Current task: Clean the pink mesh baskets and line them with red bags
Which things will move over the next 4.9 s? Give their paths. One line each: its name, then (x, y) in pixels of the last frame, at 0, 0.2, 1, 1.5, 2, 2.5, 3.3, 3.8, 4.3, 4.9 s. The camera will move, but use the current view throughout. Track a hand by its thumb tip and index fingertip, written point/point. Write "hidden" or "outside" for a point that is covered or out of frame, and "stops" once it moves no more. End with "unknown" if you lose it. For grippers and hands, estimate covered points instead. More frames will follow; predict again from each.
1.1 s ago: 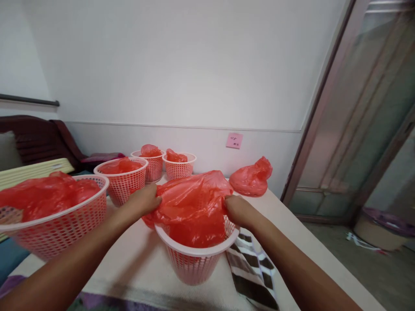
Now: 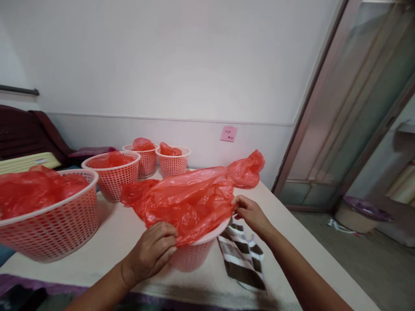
pink mesh basket: (193, 244) (193, 244) (193, 244) (193, 244) (193, 244) (186, 245) (189, 240) (188, 237) (186, 245) (183, 252)
empty red plastic bag: (188, 205) (189, 202) (187, 198) (189, 204) (186, 205) (192, 210) (196, 214) (194, 211) (194, 211) (187, 207)
left hand: (172, 247)/(176, 245) (180, 244)/(181, 240) (188, 234)/(190, 237) (168, 242)/(177, 242) (153, 233)/(156, 235) (164, 181)/(159, 188) unknown
right hand: (237, 209)/(234, 206) (240, 210)/(233, 204) (215, 216)/(206, 210) (232, 234)/(223, 228) (227, 196)/(221, 195) (209, 171)/(207, 171) (196, 174)/(200, 177) unknown

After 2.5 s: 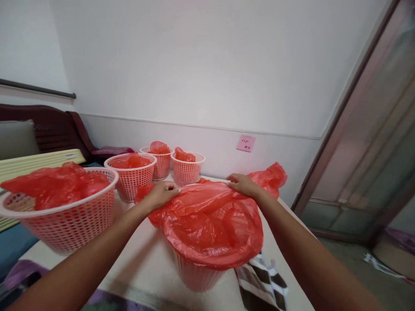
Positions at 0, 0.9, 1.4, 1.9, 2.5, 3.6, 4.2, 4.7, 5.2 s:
pink mesh basket: (202, 263) (201, 254) (203, 251) (200, 261) (199, 271) stops
empty red plastic bag: (209, 223) (210, 227) (209, 224) (209, 224) (204, 220) (202, 228) (202, 229) (202, 228) (207, 230)
right hand: (228, 183)/(226, 181) (213, 183)/(216, 187) unknown

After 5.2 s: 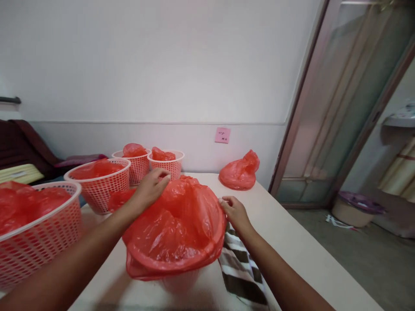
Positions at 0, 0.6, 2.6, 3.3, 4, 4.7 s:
pink mesh basket: (178, 272) (176, 248) (183, 248) (182, 246) (179, 250) (178, 258)
empty red plastic bag: (176, 229) (177, 232) (181, 237) (179, 234) (177, 236) (176, 230)
left hand: (170, 175)/(172, 177) (191, 181)/(185, 185) (146, 196)/(145, 203) (146, 200)/(145, 206) (144, 196)/(146, 201) (162, 277)/(165, 273)
right hand: (219, 199)/(220, 201) (213, 201)/(214, 206) (173, 235)/(168, 232) (189, 215)/(187, 217) (207, 195)/(212, 203) (220, 210)/(212, 211)

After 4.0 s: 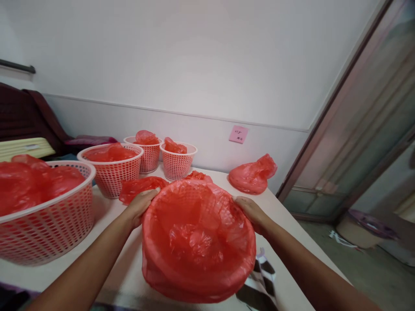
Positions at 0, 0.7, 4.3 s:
pink mesh basket: (198, 252) (196, 257) (263, 193)
empty red plastic bag: (198, 238) (196, 227) (272, 178)
left hand: (164, 189)/(164, 195) (194, 290)/(189, 280) unknown
right hand: (232, 198)/(236, 207) (248, 217)/(236, 216) (302, 229)/(304, 232)

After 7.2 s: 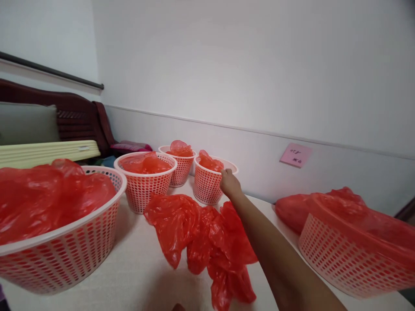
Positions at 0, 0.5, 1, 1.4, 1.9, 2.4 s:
pink mesh basket: (212, 181) (214, 184) (262, 133) outside hidden outside
filled red plastic bag: (210, 163) (214, 167) (268, 110) (288, 192) outside outside
right hand: (224, 179)/(220, 173) (227, 182)/(228, 181) (285, 150)/(288, 151) unknown

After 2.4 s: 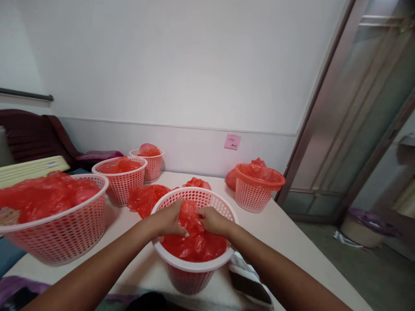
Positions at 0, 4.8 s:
filled red plastic bag: (193, 233) (286, 225)
striped towel: (248, 281) (246, 292)
left hand: (187, 232)/(189, 202) (238, 302)/(230, 299)
right hand: (202, 223)/(197, 226) outside

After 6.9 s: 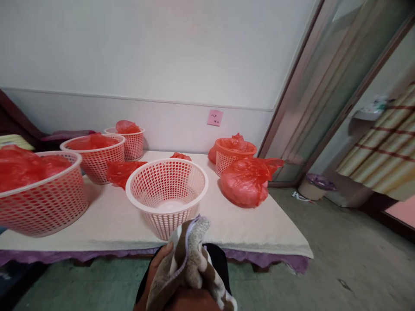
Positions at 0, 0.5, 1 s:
striped towel: (189, 266) (190, 260) (224, 273)
right hand: outside (222, 261)/(200, 229) (239, 231)/(230, 229)

